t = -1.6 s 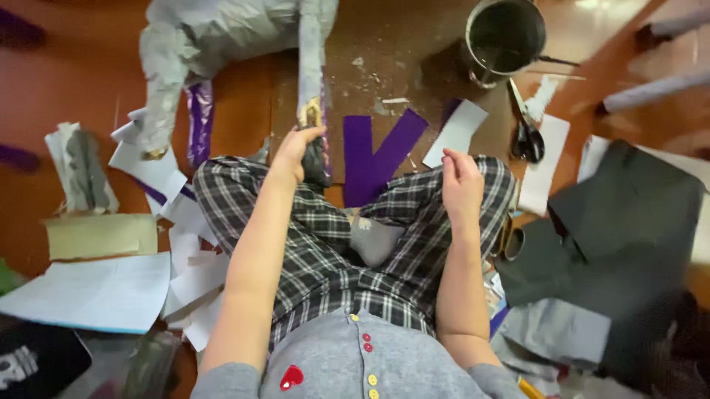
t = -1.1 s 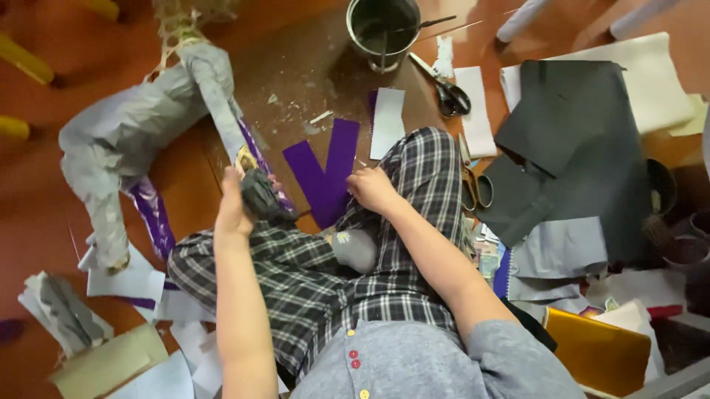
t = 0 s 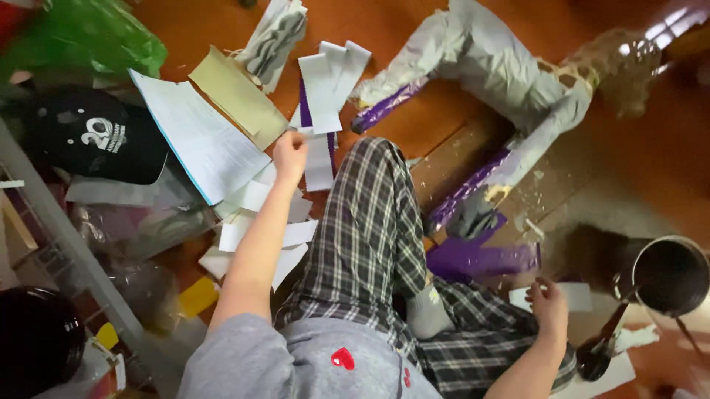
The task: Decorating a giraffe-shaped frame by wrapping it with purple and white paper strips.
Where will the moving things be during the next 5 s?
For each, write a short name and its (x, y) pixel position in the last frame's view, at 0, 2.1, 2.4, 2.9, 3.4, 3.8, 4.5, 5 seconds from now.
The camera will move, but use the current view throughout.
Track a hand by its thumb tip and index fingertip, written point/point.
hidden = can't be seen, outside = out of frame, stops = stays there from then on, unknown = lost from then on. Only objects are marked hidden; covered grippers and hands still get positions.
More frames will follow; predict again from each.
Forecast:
long purple paper strip with white back: hidden (573, 387) outside outside outside outside outside outside
left hand: (302, 145)/(305, 139) (457, 330)/(474, 330) (448, 310)/(455, 303) (457, 323)/(453, 306) (459, 312)/(450, 304) (460, 310)/(450, 306) (462, 311)/(454, 306) (457, 307)/(450, 304)
right hand: (535, 284)/(533, 280) outside (591, 373)/(613, 374) (591, 354)/(605, 359) (585, 346)/(613, 364) (583, 344)/(611, 356) (632, 348)/(637, 348) (702, 280)/(699, 279)

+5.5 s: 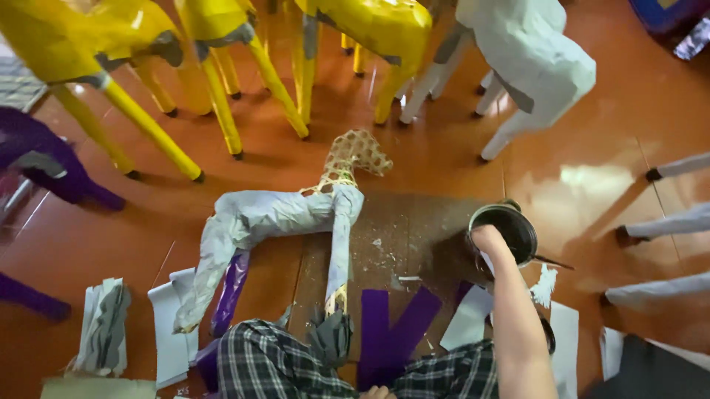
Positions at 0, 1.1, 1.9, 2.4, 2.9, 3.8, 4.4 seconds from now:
long purple paper strip with white back: (486, 260) (420, 377) (380, 365) (346, 314) (363, 314) (384, 322) (312, 331)
left hand: (400, 393)/(391, 397) (401, 378)/(405, 379) (362, 392)/(359, 385) (303, 330)/(307, 337) (319, 329)/(308, 316) (346, 325)/(340, 316) (339, 347)/(320, 317)
right hand: (476, 238)/(476, 239) (388, 375)/(404, 340) (387, 359)/(391, 362) (355, 322)/(364, 323) (352, 323)/(357, 324) (342, 317)/(342, 311) (331, 319)/(326, 323)

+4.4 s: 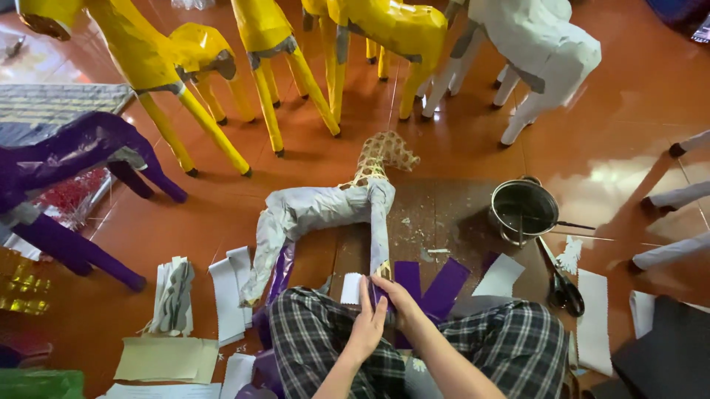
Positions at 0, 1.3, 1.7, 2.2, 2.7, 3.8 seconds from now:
long purple paper strip with white back: (357, 288) (448, 244) (429, 283) (445, 280) (440, 301) (431, 260)
left hand: (382, 299)/(363, 278) (443, 294)/(451, 258) (400, 292)/(373, 271) (406, 294)/(380, 275) (397, 294)/(381, 284) (413, 272)/(404, 253)
right hand: (373, 279)/(368, 283) (394, 290)/(406, 284) (399, 280)/(400, 295) (508, 272)/(511, 273) (381, 279)/(385, 276) (397, 281)/(402, 289)

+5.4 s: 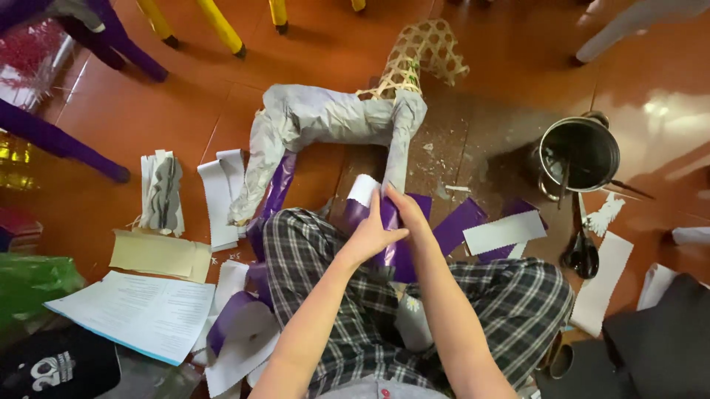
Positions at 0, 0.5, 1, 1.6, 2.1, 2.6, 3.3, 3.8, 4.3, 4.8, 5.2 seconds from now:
paper-covered bamboo giraffe frame: (342, 116) (336, 112) (341, 113) (344, 110) (349, 108) (356, 109) (345, 115) stops
long purple paper strip with white back: (362, 199) (375, 146) (433, 177) (375, 181) (395, 162) (399, 161) (389, 161) (393, 161) (396, 166) (402, 171) (384, 216)
thin glue stick applicator: (564, 185) (564, 185) (564, 185) (564, 185) (564, 185) (547, 171) (406, 167) (516, 180) (630, 194) stops
left hand: (411, 232)/(379, 189) (386, 156)/(359, 118) (415, 194)/(384, 163) (419, 198)/(389, 169) (398, 154)/(378, 116) (402, 150)/(408, 137) (396, 154)/(394, 124) (399, 160)/(404, 123) (413, 154)/(405, 118) (402, 154)/(392, 133) (408, 178)/(391, 152)
right hand: (384, 183)/(381, 193) (383, 191)/(405, 175) (405, 189)/(408, 206) (382, 162)/(383, 168) (504, 155)/(510, 156) (537, 200)/(543, 190) (431, 204)/(427, 189) (441, 192)/(433, 186) (534, 181)/(524, 173) (414, 173)/(414, 181) (419, 169)/(415, 166)

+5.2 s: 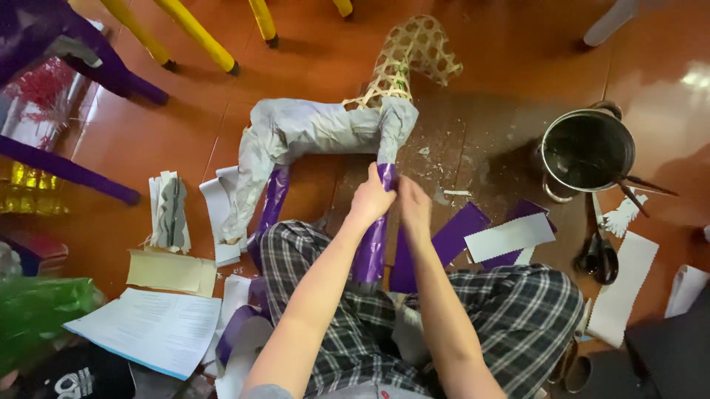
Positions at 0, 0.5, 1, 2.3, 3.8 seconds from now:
paper-covered bamboo giraffe frame: (331, 127) (323, 136) (327, 134) (348, 101) (405, 110)
long purple paper strip with white back: (377, 227) (384, 215) (392, 220) (419, 179) (518, 174)
left hand: (393, 190)/(376, 164) (377, 215)/(346, 182) (391, 152)/(407, 170) (251, 192)/(254, 178) (333, 232)/(335, 223)
right hand: (403, 180)/(400, 177) (383, 163)/(375, 158) (388, 201)/(370, 217) (417, 225)/(427, 214) (637, 381)/(633, 380)

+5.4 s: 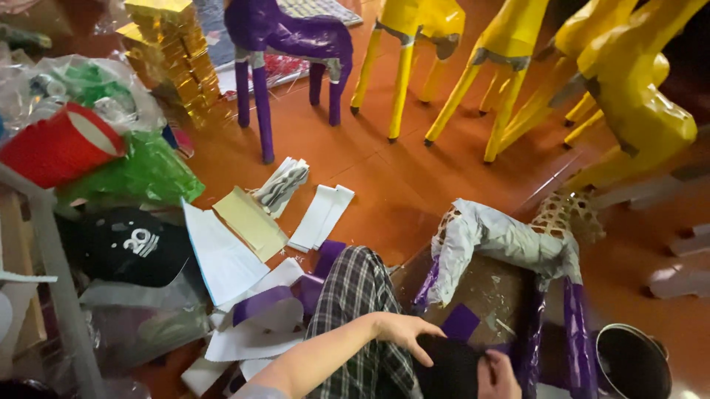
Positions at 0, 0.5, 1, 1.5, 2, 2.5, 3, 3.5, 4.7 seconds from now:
small black paper piece: (453, 368) (443, 347) (421, 334) (428, 297) (437, 290) (443, 295) (448, 308) (453, 311) (441, 296)
left hand: (432, 358)/(447, 338) (420, 304)/(425, 305) (412, 311)/(413, 314) (422, 283)/(432, 299) (445, 300)/(432, 289) (456, 284)/(441, 271) (460, 292)/(440, 268) (463, 294)/(444, 268) (461, 295)/(447, 274)
right hand: (482, 361)/(485, 356) (463, 355)/(472, 353) (436, 339)/(459, 318) (430, 328)/(433, 320) (457, 288)/(460, 292) (452, 287)/(453, 291) (465, 285)/(467, 294) (446, 319)/(449, 324) (455, 293)/(460, 291)

